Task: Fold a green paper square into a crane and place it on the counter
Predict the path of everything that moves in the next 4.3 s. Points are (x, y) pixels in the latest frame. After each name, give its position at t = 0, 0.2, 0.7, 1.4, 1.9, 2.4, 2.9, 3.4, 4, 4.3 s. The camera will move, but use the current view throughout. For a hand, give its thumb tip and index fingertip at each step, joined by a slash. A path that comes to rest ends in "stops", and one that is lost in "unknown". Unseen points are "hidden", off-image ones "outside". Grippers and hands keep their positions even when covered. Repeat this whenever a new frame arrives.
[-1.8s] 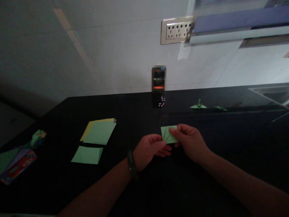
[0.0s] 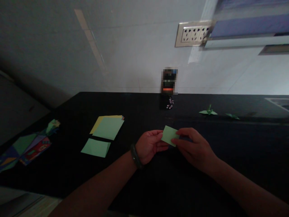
left hand: (164, 134)/(168, 133) (164, 134)/(169, 134) (170, 140)/(174, 134) (173, 141)/(176, 141) (175, 142)/(174, 147) (174, 140)/(176, 144) (175, 140)/(177, 145) (178, 144)/(178, 144) (180, 147)/(178, 142) (177, 142)/(175, 143)
right hand: (179, 143)/(172, 143) (181, 142)/(173, 142) (179, 139)/(176, 138) (177, 138)/(175, 139) (177, 137)/(177, 139) (176, 136)/(177, 138) (176, 136)/(179, 139) (177, 135)/(184, 126) (177, 138)/(183, 131) (178, 136)/(184, 130)

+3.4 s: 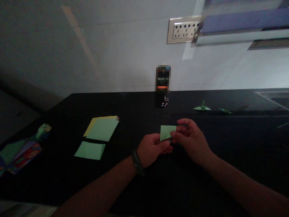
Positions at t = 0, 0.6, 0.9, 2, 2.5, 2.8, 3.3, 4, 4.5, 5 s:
small folded green origami paper: (168, 132) (166, 135) (166, 132) (168, 139) (167, 147) stops
left hand: (172, 142)/(173, 141) (174, 145)/(172, 140) (171, 140)/(169, 141) (164, 134)/(166, 135) (166, 137)/(168, 141) (168, 138)/(170, 142) (169, 137)/(169, 140) (168, 141)/(169, 143) (169, 138)/(170, 139) (168, 140)/(170, 140)
right hand: (171, 133)/(178, 123) (171, 136)/(176, 129) (171, 134)/(177, 128) (164, 144)/(167, 142) (168, 138)/(168, 140) stops

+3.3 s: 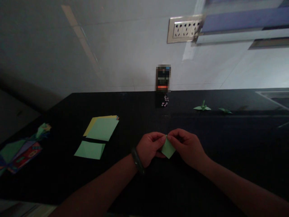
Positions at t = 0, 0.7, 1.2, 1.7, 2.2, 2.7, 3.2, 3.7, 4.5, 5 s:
small folded green origami paper: (168, 148) (169, 149) (169, 146) (169, 147) (168, 148) (169, 148) (171, 146) (166, 142) stops
left hand: (169, 137)/(168, 140) (168, 141)/(169, 142) (169, 138)/(169, 139) (168, 140)/(170, 140) (166, 140)/(168, 142) (168, 140)/(168, 145) (170, 149)/(171, 144) (165, 137)/(165, 135) (163, 134)/(163, 136) (162, 133)/(163, 135)
right hand: (169, 137)/(168, 140) (168, 138)/(167, 141) (170, 136)/(168, 139) (169, 137)/(168, 140) (167, 137)/(166, 139) (169, 136)/(168, 140) (171, 134)/(171, 137) (170, 131)/(169, 137) (170, 140)/(165, 137) (172, 143)/(163, 138)

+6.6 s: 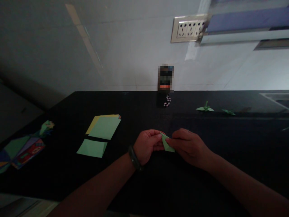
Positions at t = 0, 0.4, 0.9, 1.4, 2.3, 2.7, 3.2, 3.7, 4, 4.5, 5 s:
small folded green origami paper: (168, 143) (167, 145) (165, 142) (166, 144) (168, 149) (168, 148) (167, 146) (166, 145) (170, 135) (168, 138) (163, 141)
left hand: (164, 135)/(165, 136) (167, 133)/(164, 137) (165, 133)/(165, 136) (165, 132)/(164, 138) (170, 135)/(167, 143) (171, 137)/(167, 143) (169, 135)/(163, 144) (167, 133)/(163, 143) (169, 135)/(167, 140) (170, 135)/(170, 136) (167, 134)/(164, 140)
right hand: (174, 143)/(167, 143) (173, 144)/(165, 145) (166, 141)/(167, 146) (166, 145)/(168, 149) (165, 149)/(171, 155) (165, 148)/(171, 154) (165, 145)/(171, 152) (165, 143)/(170, 153) (170, 136)/(171, 145) (166, 142)/(172, 150) (170, 146)/(162, 146)

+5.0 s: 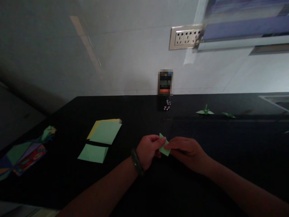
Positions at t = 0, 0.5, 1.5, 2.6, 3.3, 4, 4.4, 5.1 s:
small folded green origami paper: (164, 145) (163, 138) (170, 144) (172, 149) (172, 149) (171, 147) (170, 147) (171, 145)
left hand: (168, 138)/(165, 145) (166, 141)/(159, 138) (170, 141)/(168, 140) (170, 145)/(167, 142) (174, 145)/(172, 145) (172, 144)/(172, 145) (170, 144)/(169, 143) (171, 141)/(170, 142)
right hand: (171, 151)/(163, 151) (169, 147)/(169, 144) (170, 141)/(169, 142) (173, 144)/(171, 143) (171, 146)/(171, 144) (172, 145)/(169, 144) (171, 144)/(169, 145) (174, 141)/(173, 145)

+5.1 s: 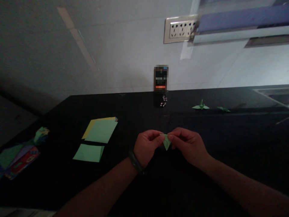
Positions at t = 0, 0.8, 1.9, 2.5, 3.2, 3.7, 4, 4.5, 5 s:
left hand: (167, 137)/(166, 138) (162, 131)/(167, 140) (166, 137)/(163, 135) (165, 141)/(163, 139) (166, 139)/(164, 140) (166, 139)/(165, 141) (167, 136)/(166, 140) (167, 137)/(166, 142) (169, 141)/(166, 140)
right hand: (169, 137)/(169, 140) (169, 137)/(166, 139) (166, 138)/(166, 136) (168, 140)/(167, 140) (165, 140)/(165, 140) (167, 139)/(167, 142) (167, 136)/(167, 140) (165, 140)/(167, 142) (168, 134)/(165, 134)

